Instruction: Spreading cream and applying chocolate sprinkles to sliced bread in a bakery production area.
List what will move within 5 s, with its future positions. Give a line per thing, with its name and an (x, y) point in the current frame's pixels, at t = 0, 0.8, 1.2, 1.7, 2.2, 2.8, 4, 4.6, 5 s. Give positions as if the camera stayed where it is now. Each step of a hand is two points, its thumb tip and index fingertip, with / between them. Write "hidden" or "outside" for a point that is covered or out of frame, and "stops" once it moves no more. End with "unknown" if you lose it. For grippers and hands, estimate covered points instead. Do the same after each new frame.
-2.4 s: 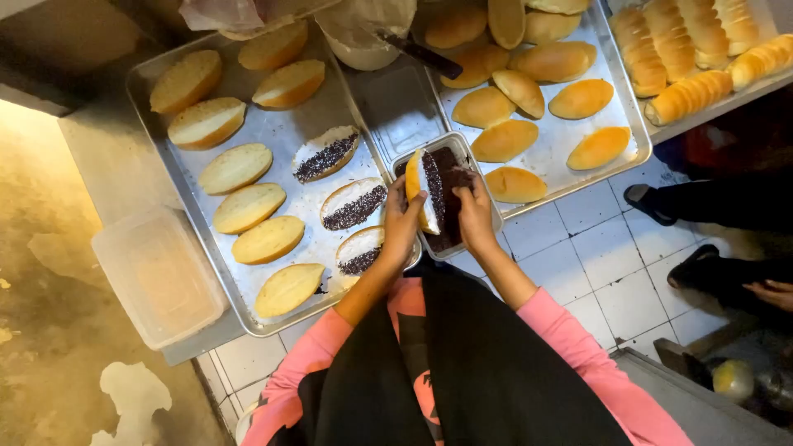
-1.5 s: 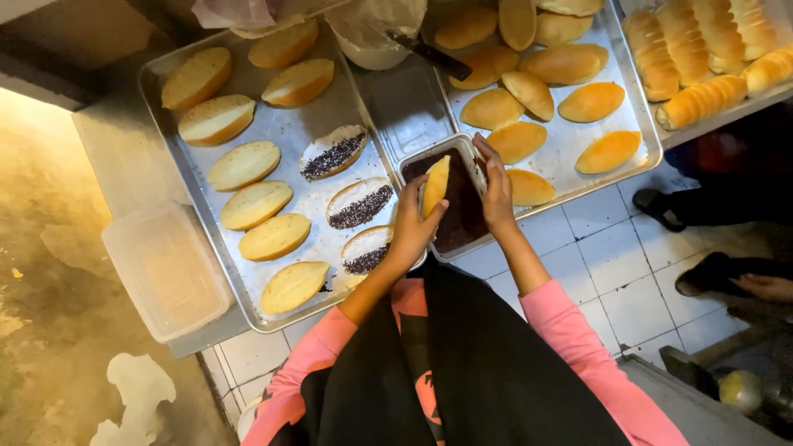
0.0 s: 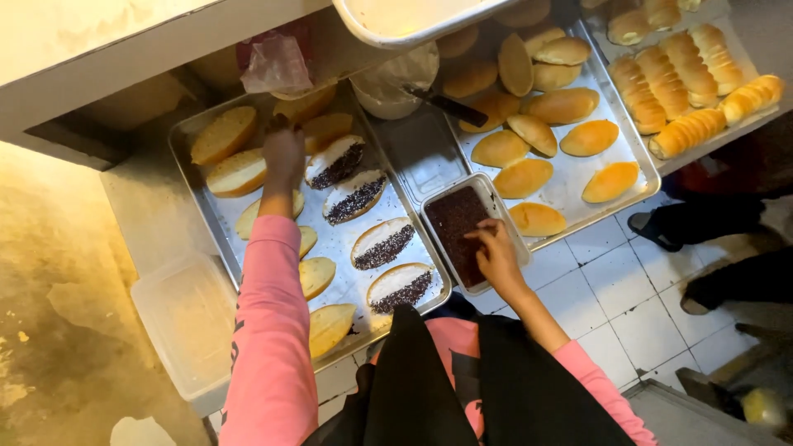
oval bread slice: (325, 130) (257, 150) (265, 236) (292, 211) (346, 193) (304, 215) (283, 225) (296, 228) (316, 227)
metal spatula with black handle: (431, 98) (431, 98) (417, 115) (410, 124) (420, 204) (424, 243) (410, 236) (416, 246) (389, 227)
left hand: (305, 132)/(299, 130) (250, 157)/(253, 150) (281, 235)/(275, 211) (282, 192)/(295, 168) (323, 178)/(344, 155) (282, 196)/(302, 169) (262, 208)/(285, 177) (282, 205)/(303, 179) (291, 207)/(322, 180)
right hand: (484, 253)/(468, 236) (449, 183)/(443, 161) (433, 125)/(430, 113) (442, 134)/(443, 142) (464, 254)/(454, 231) (486, 284)/(475, 259) (479, 278)/(461, 265) (480, 273)/(466, 248) (457, 260)/(445, 236)

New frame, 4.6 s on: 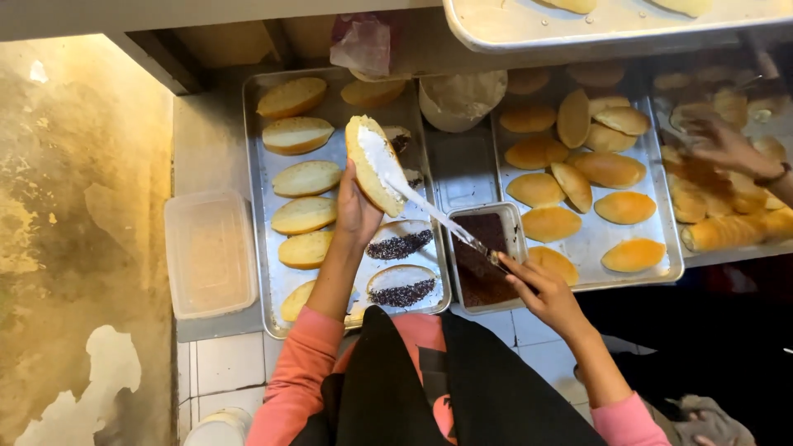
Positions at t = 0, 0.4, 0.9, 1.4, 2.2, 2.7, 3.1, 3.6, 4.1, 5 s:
oval bread slice: (375, 165) (390, 171) (386, 173) (381, 173) (391, 166) (339, 185) (349, 194) (380, 174) (441, 170) outside
metal spatula with black handle: (461, 232) (443, 203) (464, 217) (452, 211) (485, 248) (488, 129) (474, 118) (495, 147) (514, 257) outside
left hand: (348, 161)/(373, 145) (355, 166)/(388, 151) (352, 168)/(384, 156) (349, 169)/(375, 155) (363, 158)/(388, 141) (312, 185)/(332, 164) (319, 191)/(341, 173) (351, 169)/(377, 155) (409, 156)/(444, 149) (604, 415)/(628, 443)
right hand: (511, 280)/(504, 253) (494, 259)/(489, 233) (510, 270)/(506, 245) (501, 269)/(496, 242) (527, 303)/(524, 276) (509, 177)/(515, 159) (494, 128)/(497, 120) (545, 176)/(536, 181) (544, 318)/(545, 288) outside

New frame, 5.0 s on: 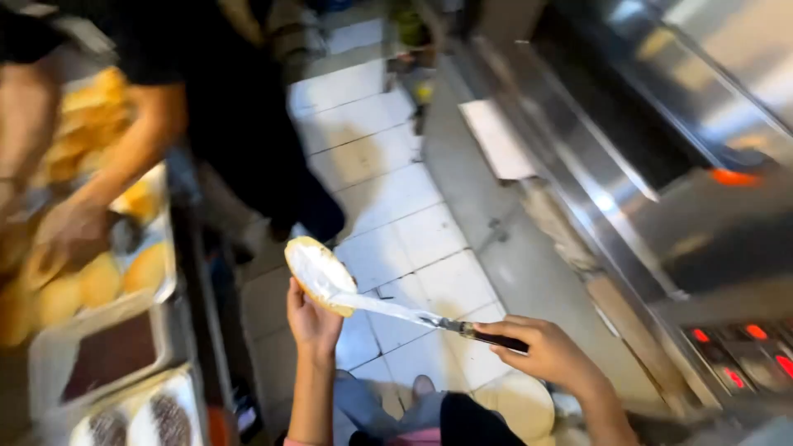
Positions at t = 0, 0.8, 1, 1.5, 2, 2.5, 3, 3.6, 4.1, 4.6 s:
oval bread slice: (321, 275) (463, 227) (459, 235) (430, 240) (367, 252) (232, 337) (101, 414) outside outside outside
metal spatula with black handle: (428, 320) (566, 306) (548, 316) (545, 329) (496, 315) (288, 302) (178, 358) (58, 372) (6, 371) outside
left hand: (291, 279)/(310, 255) (429, 221)/(458, 207) (428, 228)/(457, 212) (400, 232)/(429, 215) (338, 254)/(360, 233) (197, 363)/(203, 325) outside/(60, 421) outside outside outside
right hand: (495, 351)/(471, 321) (634, 382)/(627, 346) (602, 365)/(597, 337) (620, 374)/(602, 349) (563, 337)/(548, 315) (371, 295)/(350, 276) (267, 322)/(240, 313) (156, 318)/(128, 319) (108, 303)/(75, 311) outside

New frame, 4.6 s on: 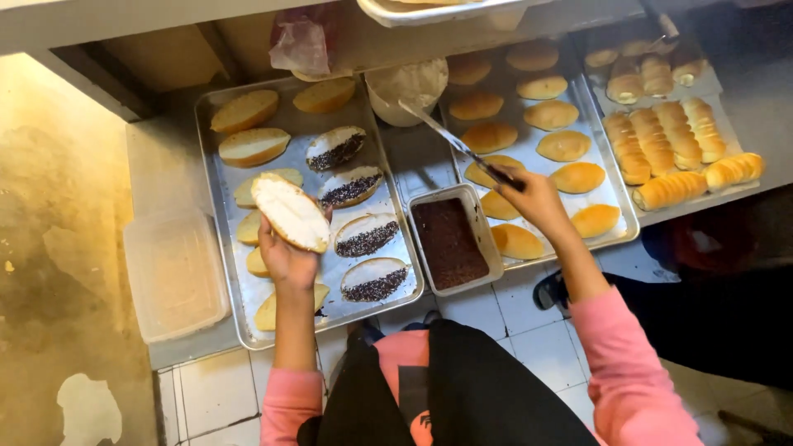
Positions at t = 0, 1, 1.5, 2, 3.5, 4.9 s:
oval bread slice: (291, 212) (396, 209) (416, 210) (422, 209) (421, 215) (426, 211)
metal spatula with black handle: (461, 147) (438, 81) stops
left hand: (262, 216)/(278, 191) (374, 201)/(392, 192) (405, 206)/(404, 195) (421, 204)/(414, 190) (422, 210)/(411, 196) (428, 206)/(417, 190)
right hand: (497, 190)/(497, 166) (425, 226)/(435, 203) (444, 229)/(445, 223) (440, 218)/(443, 214) (443, 214)/(445, 202) (449, 219)/(445, 202)

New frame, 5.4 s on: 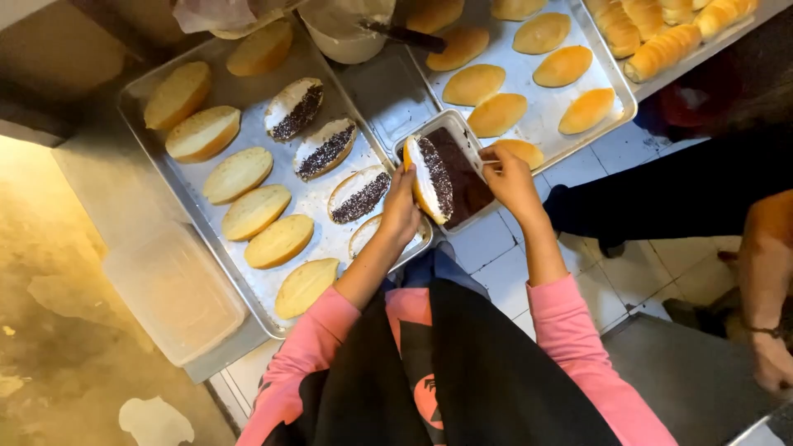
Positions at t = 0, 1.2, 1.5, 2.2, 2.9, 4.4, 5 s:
oval bread slice: (429, 178) (440, 182) (446, 190) (460, 185) (278, 211) (219, 309) (211, 276)
oval bread slice: (260, 48) (260, 48) (260, 48) (260, 48) (260, 48) (290, 50) (301, 57)
left hand: (410, 167)/(414, 159) (438, 176)/(429, 162) (447, 183)/(436, 166) (470, 199)/(453, 176) (264, 210)/(278, 191) (210, 318)/(225, 295) (202, 282)/(222, 258)
right hand: (487, 167)/(482, 153) (468, 185)/(468, 175) (468, 173)/(466, 163) (493, 197)/(494, 183) (469, 208)/(447, 186) (310, 33)/(314, 37) (329, 43)/(327, 52)

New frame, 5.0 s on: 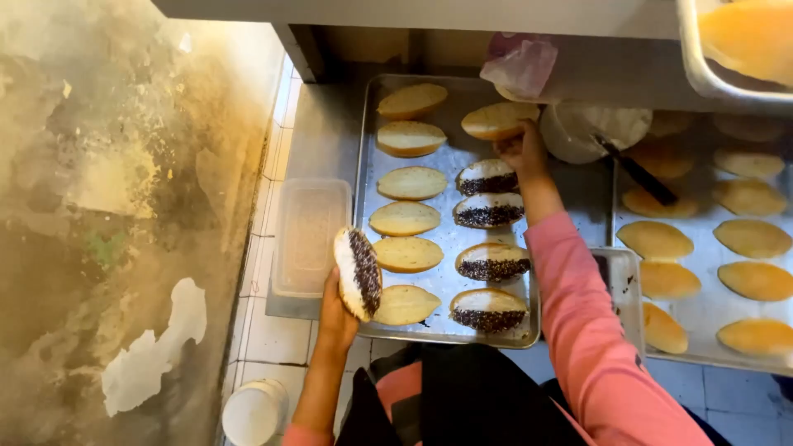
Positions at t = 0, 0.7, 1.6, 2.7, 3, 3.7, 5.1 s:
oval bread slice: (358, 273) (464, 147) (496, 169) stops
oval bread slice: (499, 120) (550, 334) (540, 328) (456, 338) (465, 327) (518, 246) (542, 297)
metal spatula with black handle: (623, 160) (623, 160) (623, 160) (617, 159) (606, 175) (618, 273) (640, 365)
left hand: (335, 269)/(357, 256) (467, 133)/(473, 138) (495, 236)/(521, 243) (425, 321)/(454, 298) (435, 311)/(463, 290) (499, 239)/(508, 209) (501, 283)/(540, 263)
right hand: (523, 118)/(513, 123) (574, 346)/(565, 324) (579, 323)/(561, 299) (632, 178)/(639, 165) (638, 199)/(639, 185) (643, 336)/(635, 330) outside/(698, 415)

